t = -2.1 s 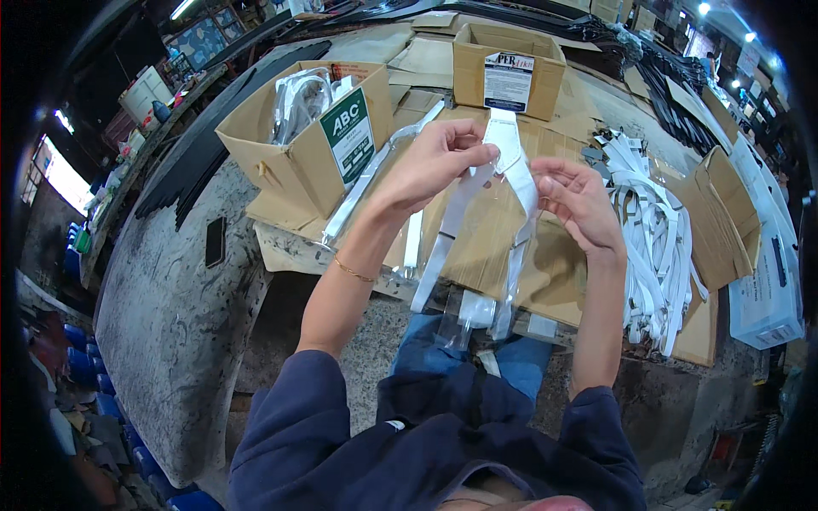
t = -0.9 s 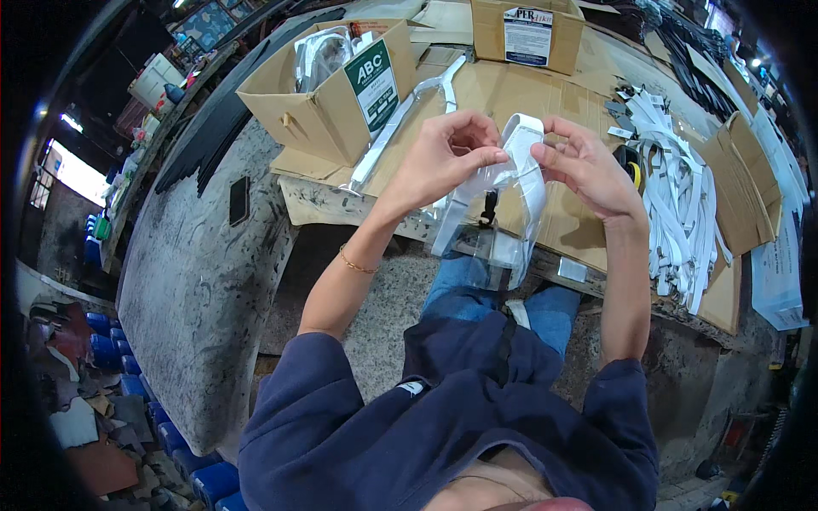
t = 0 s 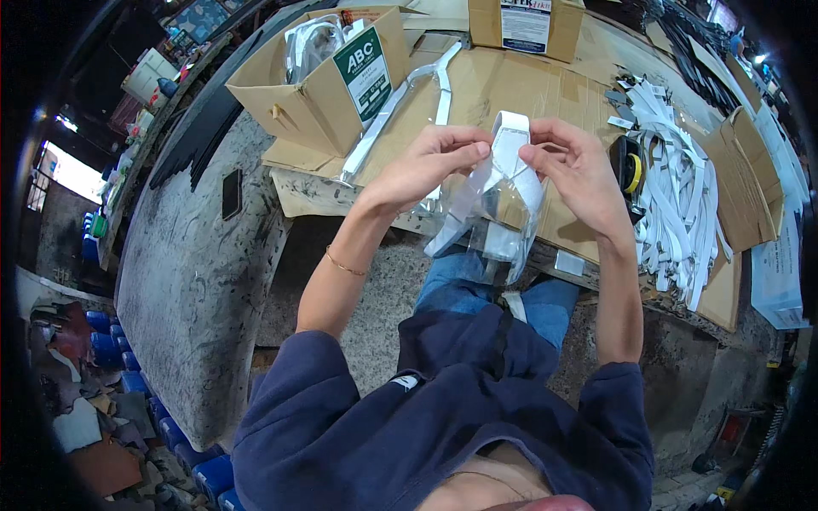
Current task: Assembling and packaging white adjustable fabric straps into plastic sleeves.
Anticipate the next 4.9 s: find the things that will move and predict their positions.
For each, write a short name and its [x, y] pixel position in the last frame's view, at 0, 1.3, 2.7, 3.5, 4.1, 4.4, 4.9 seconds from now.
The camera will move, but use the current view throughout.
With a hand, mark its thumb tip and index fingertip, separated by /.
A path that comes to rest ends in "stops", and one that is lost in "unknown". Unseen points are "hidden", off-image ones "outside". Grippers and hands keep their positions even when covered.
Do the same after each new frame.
white Y-shaped strap in clear plastic sleeve: [507, 172] [511, 178] [509, 186] [516, 187] [523, 197] [516, 187] [522, 182]
left hand: [491, 152]/[499, 154] [504, 172]/[505, 162] [504, 179]/[494, 169] [508, 173]/[503, 165] [523, 181]/[508, 174] [521, 169]/[505, 159] [497, 136]/[466, 91]
right hand: [523, 151]/[517, 137] [540, 173]/[540, 164] [523, 165]/[518, 163] [526, 169]/[523, 153] [530, 173]/[531, 152] [517, 185]/[524, 140] [529, 178]/[536, 103]

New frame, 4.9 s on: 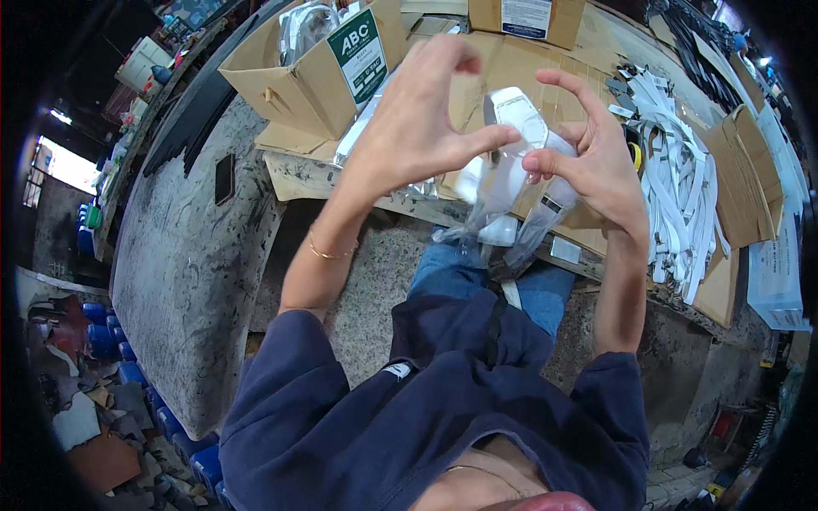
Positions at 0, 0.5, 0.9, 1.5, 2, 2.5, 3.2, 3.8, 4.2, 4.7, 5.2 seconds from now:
white Y-shaped strap in clear plastic sleeve: [518, 166] [512, 155] [496, 162] [377, 38] [477, 236] [478, 291] [518, 308] [505, 300] [483, 274] [464, 278] [467, 273]
left hand: [493, 118]/[461, 72] [493, 131]/[508, 127] [477, 134]/[490, 130] outside [450, 204]/[464, 205] [500, 263]/[506, 260] [526, 285]/[527, 278] [509, 284]/[529, 265] [484, 269]/[490, 267] [430, 280]/[440, 281] [431, 279]/[434, 279]
right hand: [526, 162]/[534, 85] [518, 169]/[516, 85] [540, 180]/[528, 157] [568, 255]/[560, 236] [566, 362]/[569, 351] [513, 285]/[529, 275] [541, 305]/[553, 296] [515, 305]/[521, 247] [498, 286]/[510, 227] [641, 197]/[641, 203] [639, 197]/[634, 199]

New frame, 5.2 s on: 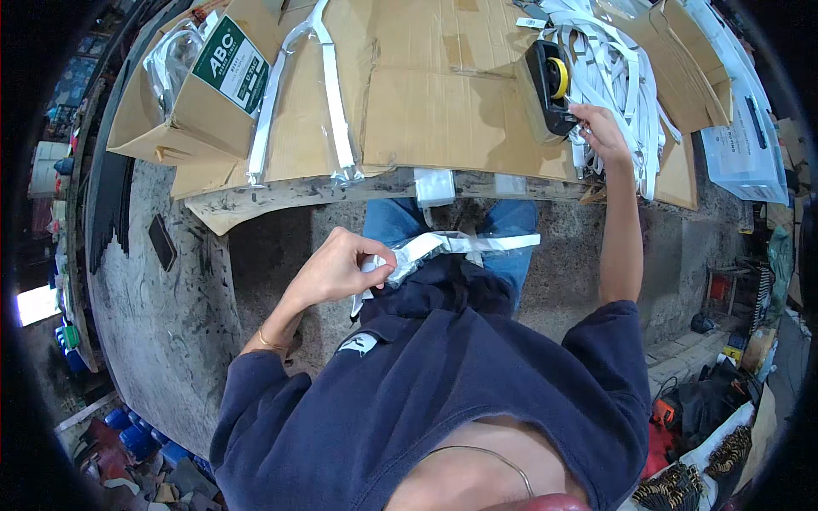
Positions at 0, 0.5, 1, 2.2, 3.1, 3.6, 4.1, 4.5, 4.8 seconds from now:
white Y-shaped strap in clear plastic sleeve: [419, 249] [440, 245] [434, 246] [386, 250] [463, 244] [366, 111] [409, 52] [477, 132] [482, 137]
left hand: [387, 269]/[390, 267] [405, 263]/[409, 262] [403, 262]/[404, 263] [359, 262]/[363, 261] [413, 240]/[456, 187] [223, 34]/outside outside [455, 80]/[490, 64] [450, 100]/[497, 44]
right hand: [574, 108]/[569, 111] [576, 133]/[579, 125] [567, 133]/[562, 117] [389, 227]/[339, 146] [523, 213]/[510, 78] [477, 173]/[469, 71] [541, 157]/[566, 70] [567, 145]/[751, 70] [529, 89]/[719, 48]

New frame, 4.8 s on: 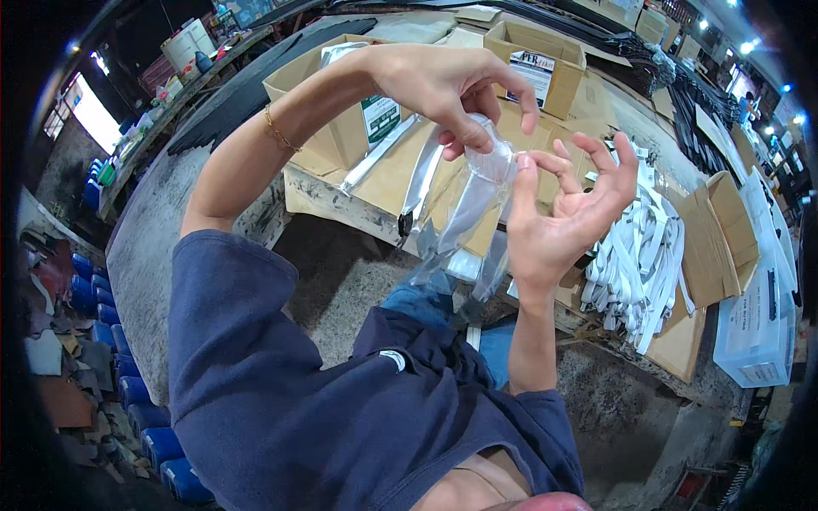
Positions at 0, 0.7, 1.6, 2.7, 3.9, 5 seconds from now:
white Y-shaped strap in clear plastic sleeve: [489, 172] [495, 175] [455, 238] [450, 237] [454, 218] [453, 177]
left hand: [482, 151]/[515, 140] [487, 156]/[494, 157] [432, 230]/[436, 228] [429, 248]/[440, 239] [445, 199]/[467, 180] [444, 163]/[449, 156]
right hand: [520, 161]/[622, 134] [521, 159]/[564, 100] [484, 238]/[543, 194] [454, 247]/[450, 233] [459, 207]/[461, 202] [457, 161]/[457, 158]

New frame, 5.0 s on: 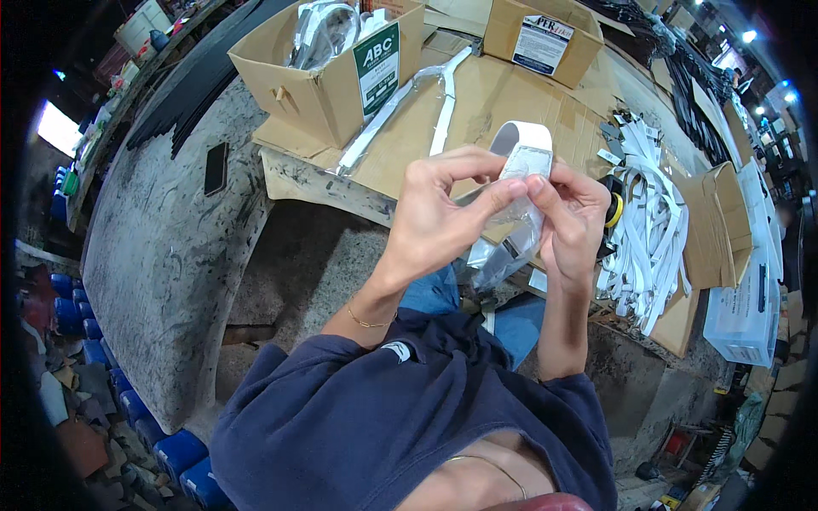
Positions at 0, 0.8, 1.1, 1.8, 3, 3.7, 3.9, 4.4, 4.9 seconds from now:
white Y-shaped strap in clear plastic sleeve: [521, 198] [505, 89] [451, 23] [445, 6] [514, 98] [528, 101] [533, 94] [551, 87] [554, 89]
left hand: [515, 182]/[516, 170] [481, 51]/[492, 58] outside outside [508, 78]/[498, 82] [533, 112]/[521, 89] [528, 95]/[526, 83] [545, 62]/[534, 63] [543, 64]/[531, 68]
right hand: [526, 177]/[525, 172] outside outside outside [532, 62]/[524, 52] [553, 83]/[555, 80] [565, 77]/[565, 72] [576, 59]/[577, 48] [565, 55]/[572, 41]

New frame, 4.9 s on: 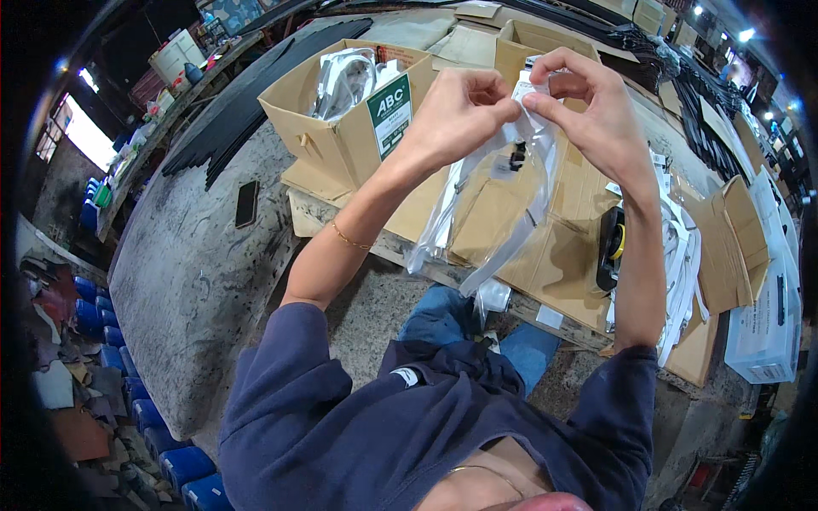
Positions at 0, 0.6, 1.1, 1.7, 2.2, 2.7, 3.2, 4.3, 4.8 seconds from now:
white Y-shaped strap in clear plastic sleeve: [527, 128] [516, 132] [519, 117] [513, 129] [514, 131] [524, 133] [527, 143] [532, 156] [520, 151]
left hand: [515, 106]/[508, 111] [499, 98]/[488, 102] [494, 100]/[490, 94] [505, 110]/[504, 119] [514, 112]/[510, 121] [523, 117]/[529, 120] [525, 120]/[527, 128] [547, 140]/[539, 137] [532, 131]/[513, 135]
right hand: [529, 95]/[537, 80] [518, 89]/[527, 75] [519, 95]/[522, 78] [521, 99]/[524, 80] [535, 113]/[542, 102] [534, 109]/[537, 99] [540, 118]/[539, 109] [549, 127]/[555, 120] [544, 149]/[551, 135]

